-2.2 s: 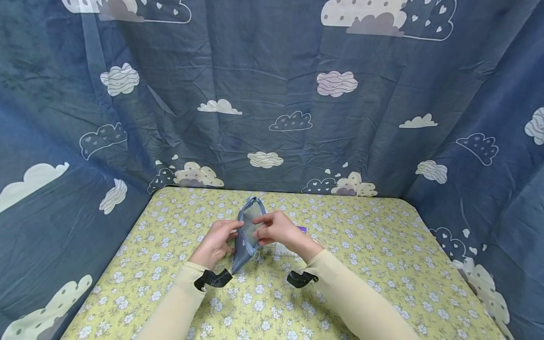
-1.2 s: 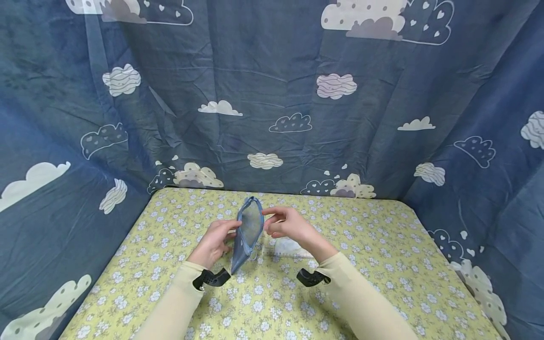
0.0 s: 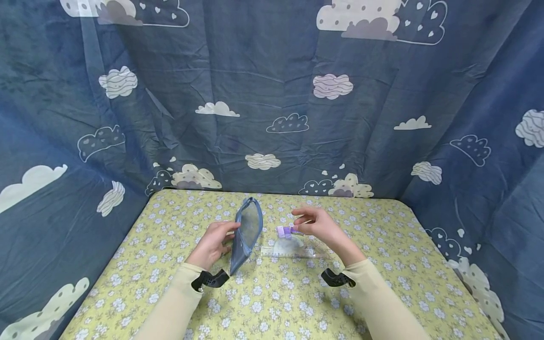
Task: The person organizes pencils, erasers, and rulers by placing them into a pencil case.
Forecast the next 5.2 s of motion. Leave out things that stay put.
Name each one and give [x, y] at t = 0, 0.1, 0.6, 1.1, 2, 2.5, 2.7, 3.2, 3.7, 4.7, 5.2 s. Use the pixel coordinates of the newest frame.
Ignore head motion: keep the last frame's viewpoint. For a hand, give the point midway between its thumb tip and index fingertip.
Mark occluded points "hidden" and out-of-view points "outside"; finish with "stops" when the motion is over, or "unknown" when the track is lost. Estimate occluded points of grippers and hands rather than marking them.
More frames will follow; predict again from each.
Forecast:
clear straight ruler: [288, 252] [288, 252] [288, 252] [288, 252] [289, 253] [290, 253] [292, 253] [295, 251] [297, 249] [299, 245] [299, 235]
right hand: [300, 219] [302, 221] [310, 230] [313, 240] [314, 243] [316, 244] [318, 243] [320, 243] [322, 242] [327, 234] [329, 225]

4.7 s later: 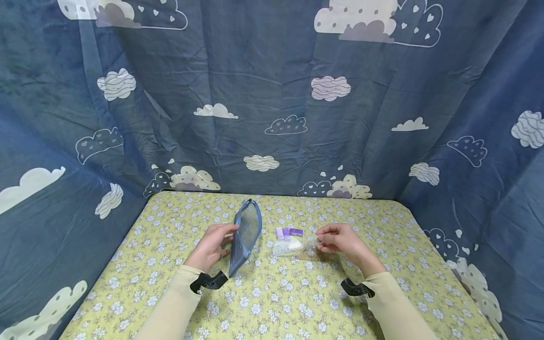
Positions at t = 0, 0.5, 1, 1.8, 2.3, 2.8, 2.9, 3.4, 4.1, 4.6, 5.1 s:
clear straight ruler: [298, 246] [298, 236] [295, 229] [279, 223] [271, 222] [262, 221] [260, 221] [253, 221] [249, 223] hidden hidden
right hand: [326, 235] [328, 226] [324, 219] [304, 215] [292, 211] [282, 209] [280, 208] [270, 207] [270, 207] [281, 208] [294, 213]

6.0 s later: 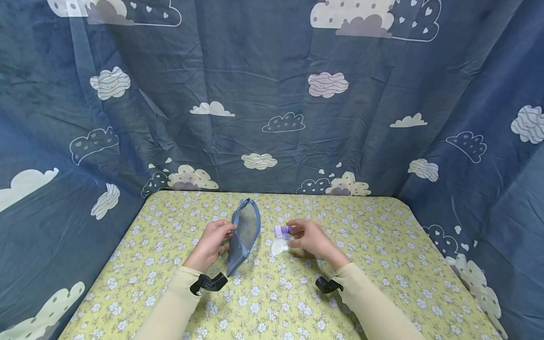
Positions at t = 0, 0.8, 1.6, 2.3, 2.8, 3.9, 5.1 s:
frosted plastic protractor: [282, 246] [283, 245] [283, 244] [285, 243] [286, 244] [286, 241] [287, 227]
right hand: [295, 233] [295, 237] [294, 237] [297, 236] [299, 235] [302, 235] [298, 221]

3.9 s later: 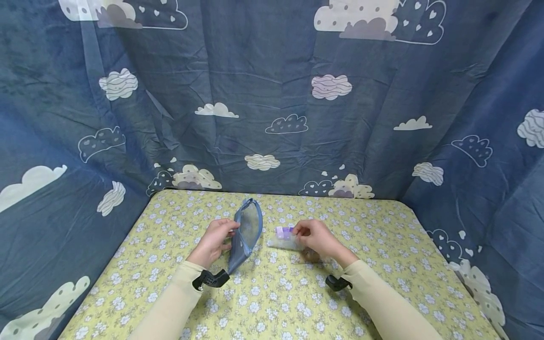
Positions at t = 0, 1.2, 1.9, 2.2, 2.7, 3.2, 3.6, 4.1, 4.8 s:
frosted plastic protractor: [286, 241] [287, 227] [279, 225] [273, 225] [267, 226] [262, 224] [257, 223] [254, 223] [251, 225]
right hand: [303, 236] [299, 222] [292, 218] [288, 220] [281, 220] [278, 218] [275, 218] [272, 217] [270, 218]

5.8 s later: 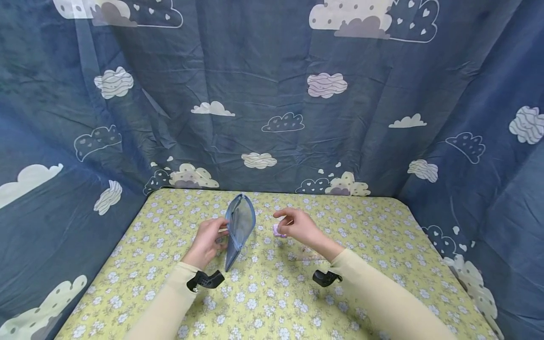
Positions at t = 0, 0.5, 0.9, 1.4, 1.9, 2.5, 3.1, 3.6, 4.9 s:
right hand: [283, 221] [296, 229] [304, 239] [308, 245] [313, 246] [314, 247] [315, 250] [318, 249] [321, 243]

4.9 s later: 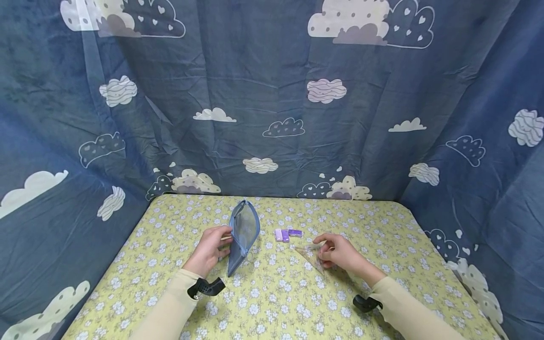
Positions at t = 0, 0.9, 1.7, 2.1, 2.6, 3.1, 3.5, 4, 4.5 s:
clear triangular set square: [313, 256] [310, 254] [302, 249] [297, 244] [292, 234] [285, 227] [280, 223] [275, 220] [267, 218]
right hand: [322, 247] [323, 246] [318, 238] [313, 232] [307, 226] [303, 219] [297, 214] [291, 208] [282, 208]

